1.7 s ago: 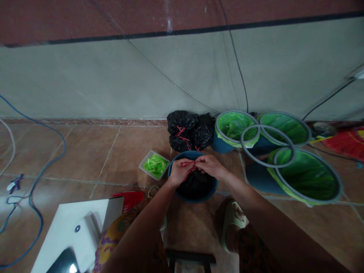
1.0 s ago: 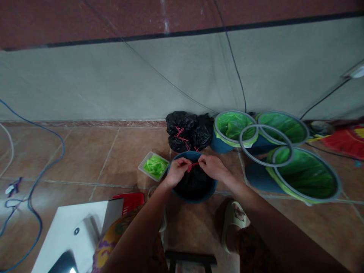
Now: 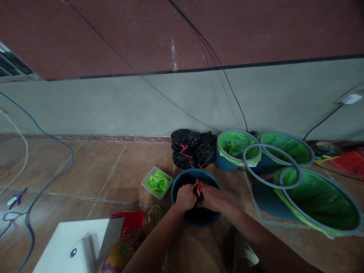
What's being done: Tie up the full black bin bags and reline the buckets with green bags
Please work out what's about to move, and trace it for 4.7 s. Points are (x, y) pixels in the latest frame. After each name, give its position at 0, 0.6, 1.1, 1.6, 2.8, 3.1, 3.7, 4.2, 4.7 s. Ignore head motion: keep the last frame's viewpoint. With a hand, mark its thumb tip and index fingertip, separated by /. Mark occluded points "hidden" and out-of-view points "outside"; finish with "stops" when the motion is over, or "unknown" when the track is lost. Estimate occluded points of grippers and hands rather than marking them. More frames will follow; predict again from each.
black bin bag with red drawstring: (197, 206) (193, 202) (178, 148) (176, 164) (178, 162) (171, 164) stops
green bin bag: hidden hidden hidden hidden hidden (160, 184) (152, 187) (138, 192) (190, 176)
left hand: (195, 193)/(199, 194) (197, 171)/(200, 165) (180, 146)/(177, 134) (175, 163)/(175, 157) (174, 171)/(172, 160) (159, 182)/(156, 178) unknown

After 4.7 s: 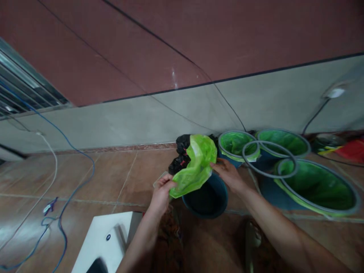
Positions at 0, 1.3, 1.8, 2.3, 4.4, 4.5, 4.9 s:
green bin bag: (195, 167) (218, 167) (206, 175) (212, 188) (207, 188) (206, 188) (210, 191)
left hand: (177, 184)/(173, 185) (171, 168)/(169, 168) (177, 176)/(177, 176) (174, 185)/(174, 182) (179, 191)/(179, 193) (179, 192)/(178, 192) (194, 182)/(191, 177)
right hand: (210, 164)/(212, 161) (269, 151)/(274, 154) (240, 167)/(242, 169) (252, 176)/(251, 176) unknown

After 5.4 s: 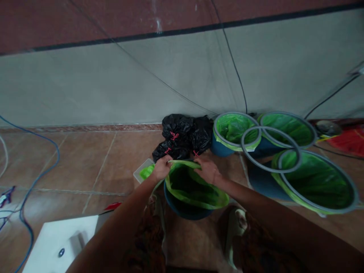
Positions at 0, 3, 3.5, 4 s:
right hand: (196, 169)/(195, 162) (221, 200)/(218, 196) (225, 198)/(221, 194) unknown

